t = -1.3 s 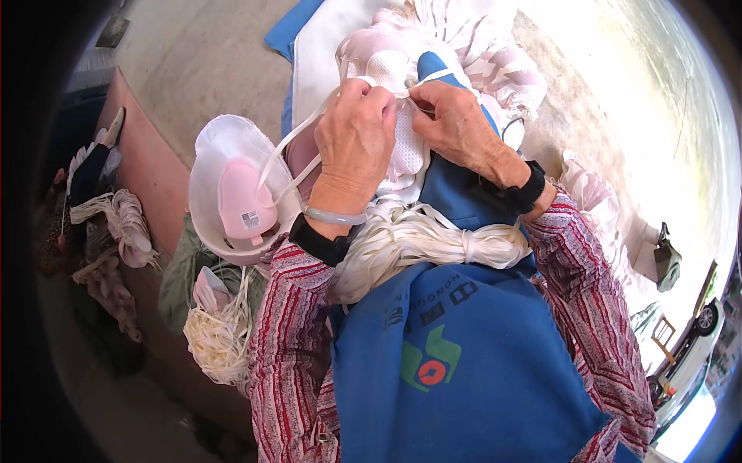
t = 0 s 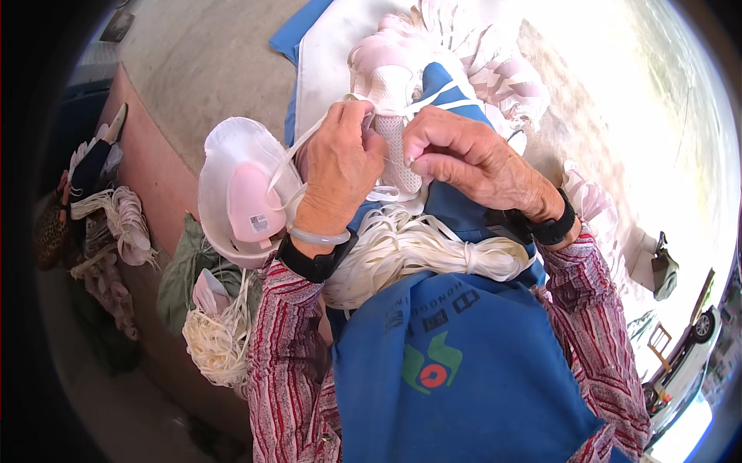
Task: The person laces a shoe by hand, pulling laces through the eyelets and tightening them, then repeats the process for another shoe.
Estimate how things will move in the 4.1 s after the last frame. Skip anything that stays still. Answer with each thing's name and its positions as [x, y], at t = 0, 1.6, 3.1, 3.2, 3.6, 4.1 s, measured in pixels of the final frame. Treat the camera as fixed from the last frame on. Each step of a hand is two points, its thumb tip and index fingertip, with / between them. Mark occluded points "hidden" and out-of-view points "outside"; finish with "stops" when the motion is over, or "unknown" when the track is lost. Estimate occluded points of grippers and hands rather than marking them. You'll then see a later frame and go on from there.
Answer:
pink and white shoe upper: [390, 113] [392, 86] [390, 113] [388, 112] [382, 115] [377, 119]
flat white shoelace: [394, 111] [415, 100] hidden hidden [486, 134] [393, 118]
left hand: [370, 138]/[367, 108] [359, 120]/[360, 112] [391, 69]/[361, 58] [394, 64]/[367, 53] [375, 71]/[360, 63] [372, 64]/[371, 61]
right hand: [416, 165]/[414, 160] [374, 130]/[378, 126] unknown

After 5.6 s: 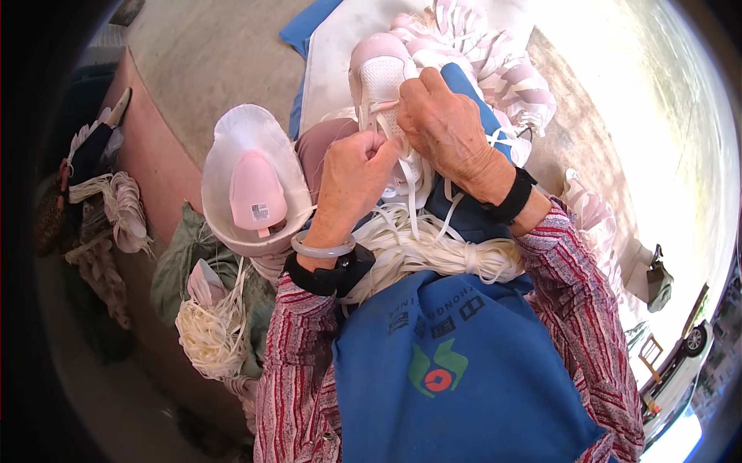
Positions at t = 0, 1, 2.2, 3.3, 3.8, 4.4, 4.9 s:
flat white shoelace: [403, 156] [398, 140] [392, 118] [383, 142] [392, 161] [407, 136] [404, 134]
left hand: [395, 143]/[385, 164] [386, 133]/[376, 134] [374, 141]/[373, 122] [360, 145]/[368, 131] [393, 198]/[397, 192] [395, 167]/[401, 183] [401, 168]/[407, 185]
right hand: [402, 112]/[414, 109] [417, 112]/[419, 124] [415, 123]/[408, 112] [412, 153]/[406, 112] [415, 180]/[433, 146] [437, 154]/[437, 144] [429, 164]/[434, 155]

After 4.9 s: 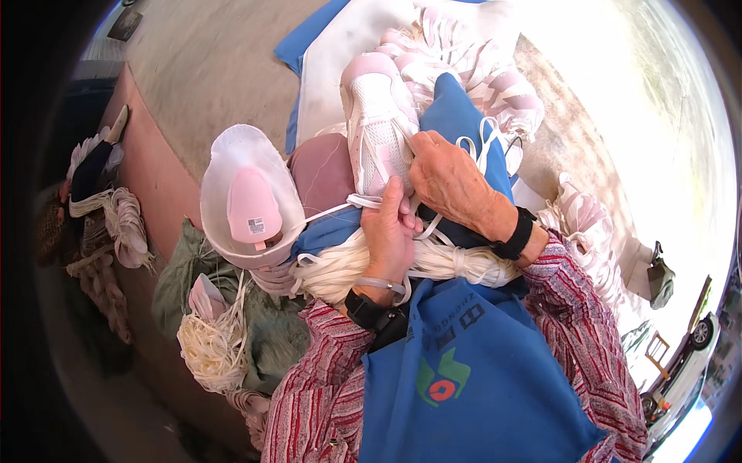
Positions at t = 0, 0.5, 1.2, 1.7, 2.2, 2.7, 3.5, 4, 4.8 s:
flat white shoelace: [394, 145] [402, 153] [271, 224] [300, 194] [298, 200] [282, 235] [416, 234] [374, 186] [380, 131]
left hand: [392, 178]/[398, 195] [390, 234]/[406, 248] [182, 182]/[186, 155] [176, 163]/[182, 159] [175, 183]/[182, 187] [150, 192]/[153, 195] [463, 355]/[453, 355] [370, 171]/[410, 173] [128, 324]/[128, 320]
right hand: [419, 173]/[424, 164] [437, 212]/[442, 222] [485, 205]/[456, 212] [489, 171]/[467, 181] [501, 154]/[477, 166] [479, 152]/[438, 165] [397, 190]/[394, 192] [381, 236]/[385, 248] [526, 126]/[514, 130]

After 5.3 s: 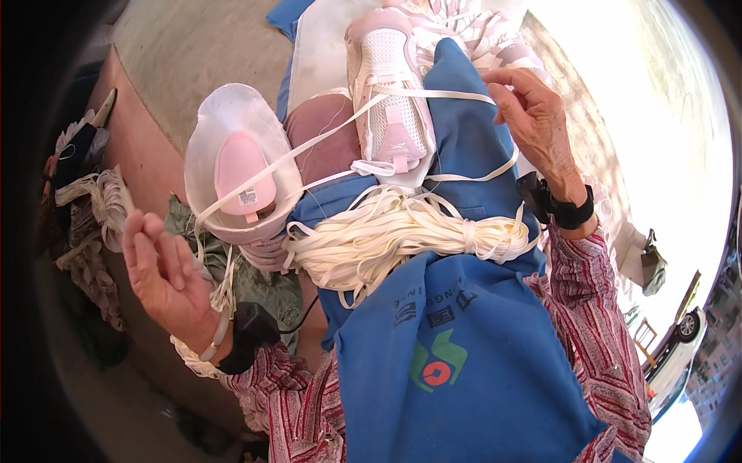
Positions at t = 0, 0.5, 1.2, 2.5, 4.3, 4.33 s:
flat white shoelace: [388, 93] [390, 102] [412, 132] [396, 88] stops
left hand: [138, 240]/[144, 210] [368, 116]/[375, 120] [440, 199]/[465, 216] [347, 86]/[347, 95] [351, 152]/[356, 158] [352, 151]/[356, 156]
right hand: [500, 93]/[492, 82] [440, 159]/[440, 162] [412, 148]/[405, 123] [442, 118]/[436, 100] [477, 126]/[467, 114] [480, 125]/[470, 114]

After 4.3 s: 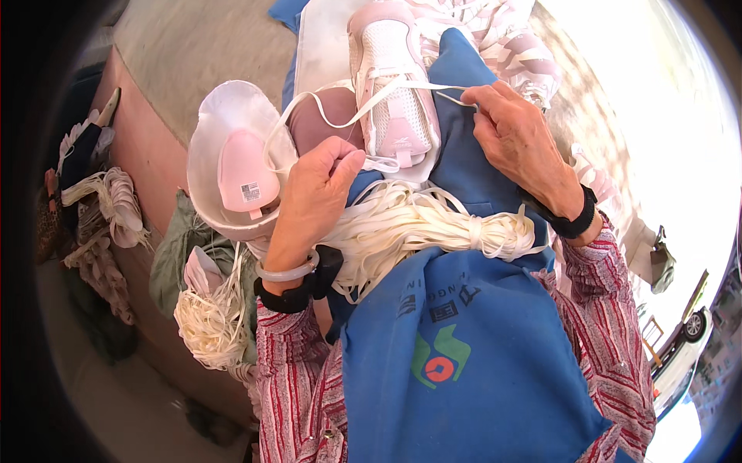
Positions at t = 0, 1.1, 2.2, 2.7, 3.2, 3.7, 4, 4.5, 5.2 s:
flat white shoelace: [394, 83] [384, 78] [389, 81] [391, 79] [394, 81] [391, 79] [385, 79] [373, 82] [414, 148]
left hand: [349, 149]/[354, 154] [352, 100]/[349, 95] [356, 93]/[349, 89] [372, 109]/[352, 86] [366, 115]/[362, 89] [363, 105]/[362, 85] [368, 107]/[363, 90] [364, 106]/[356, 91] [378, 119]/[365, 131]
right hand: [479, 118]/[469, 107] [421, 73]/[421, 67] [431, 80]/[433, 81] [422, 101]/[434, 75] [434, 103]/[429, 84] [428, 114]/[417, 91] [420, 102]/[415, 91] [385, 116]/[388, 106] [506, 261]/[505, 257]

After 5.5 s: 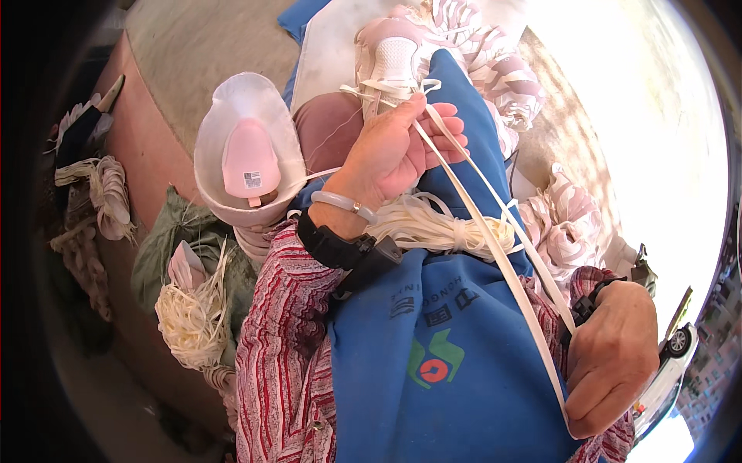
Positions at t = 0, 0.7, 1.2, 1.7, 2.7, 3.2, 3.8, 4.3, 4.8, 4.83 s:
flat white shoelace: [470, 206] [469, 168] [400, 160] [396, 163] [395, 160] [392, 150] [398, 160] [396, 137] [404, 94] [400, 95]
left hand: [420, 94]/[453, 116] [474, 272]/[468, 263] [404, 121]/[420, 134] [406, 129]/[410, 139] [401, 158]/[406, 167] [402, 148]/[401, 148] [399, 171]/[420, 187] [413, 194]/[418, 211] [142, 219]/[155, 222] [131, 228]/[143, 227]
right hand: [602, 424]/[576, 428] [466, 164]/[451, 181] [410, 210]/[416, 211] [427, 128]/[431, 105] [428, 129]/[430, 108] [436, 119]/[430, 91] [444, 139]/[435, 141] [404, 144]/[393, 159] [515, 112]/[503, 126] [514, 112]/[502, 126]

